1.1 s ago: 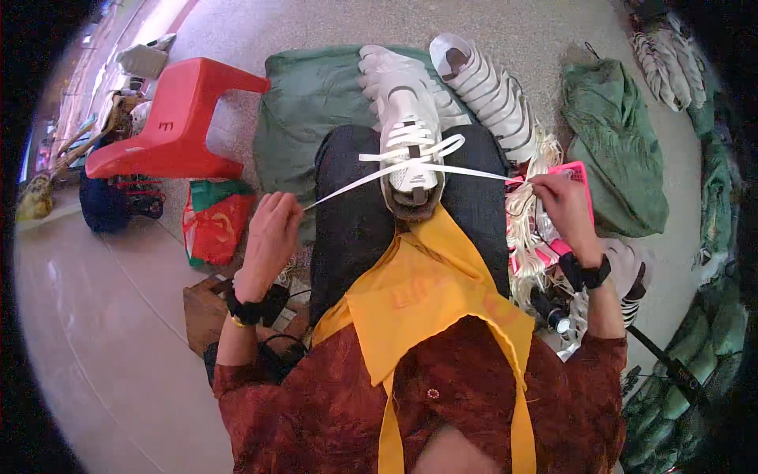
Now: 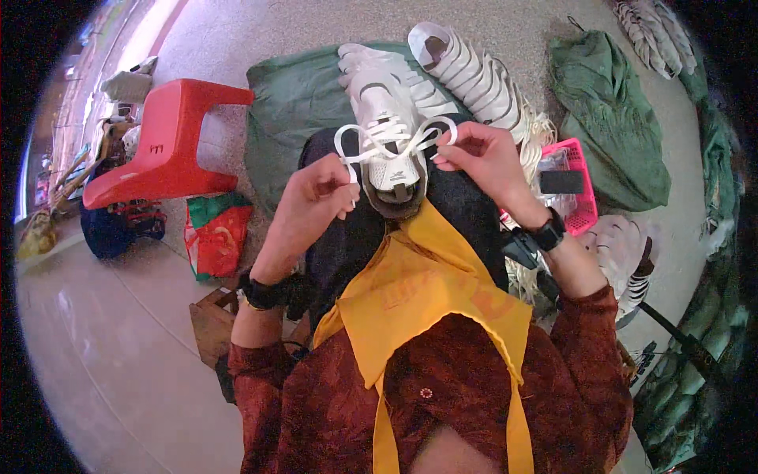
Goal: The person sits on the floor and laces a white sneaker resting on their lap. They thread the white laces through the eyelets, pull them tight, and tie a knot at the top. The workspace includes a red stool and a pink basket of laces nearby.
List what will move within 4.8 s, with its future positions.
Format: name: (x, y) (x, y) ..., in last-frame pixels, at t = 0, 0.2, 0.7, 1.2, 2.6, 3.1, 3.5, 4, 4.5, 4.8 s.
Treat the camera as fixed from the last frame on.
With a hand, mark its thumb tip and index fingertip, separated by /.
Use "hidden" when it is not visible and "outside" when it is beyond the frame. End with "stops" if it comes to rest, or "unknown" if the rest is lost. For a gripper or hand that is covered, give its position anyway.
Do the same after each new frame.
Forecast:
white sneaker: (388, 152) (388, 152) (390, 148) (390, 141) (387, 137) (385, 132) (387, 134) (388, 125) stops
left hand: (356, 188)/(347, 191) (355, 182)/(348, 182) (352, 179)/(343, 183) (359, 169)/(353, 173) (362, 165)/(353, 166) (374, 173)/(358, 166) (371, 173)/(355, 166) (366, 172)/(350, 170) stops
right hand: (442, 147)/(439, 145) (434, 152)/(433, 151) (425, 156)/(430, 154) (445, 156)/(446, 152) (434, 169)/(433, 153) (431, 165)/(424, 154) (410, 202)/(406, 192) (384, 173)/(381, 163) (376, 173)/(377, 164) (385, 177)/(386, 170)

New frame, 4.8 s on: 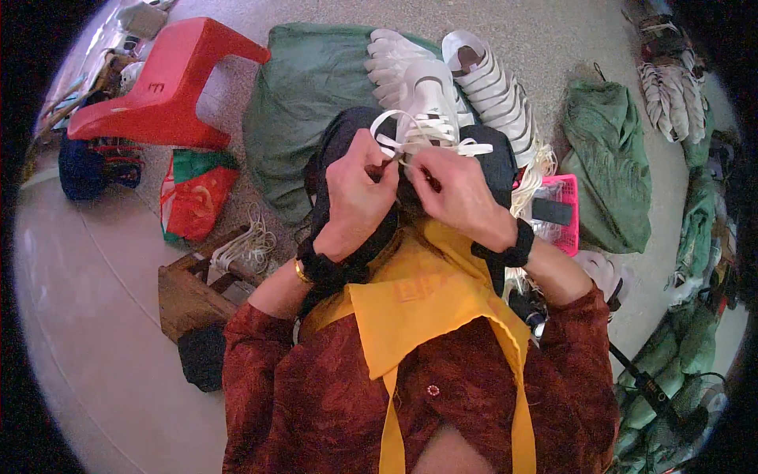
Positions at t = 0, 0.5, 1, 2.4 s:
white sneaker: (428, 123) (427, 134) (426, 143) (424, 145)
left hand: (393, 161)/(379, 160) (402, 162)/(386, 156) (398, 149)/(388, 148) (377, 174)/(366, 172)
right hand: (415, 172)/(418, 166) (443, 217)/(445, 211) (461, 158)/(461, 163) (468, 165)/(478, 160)

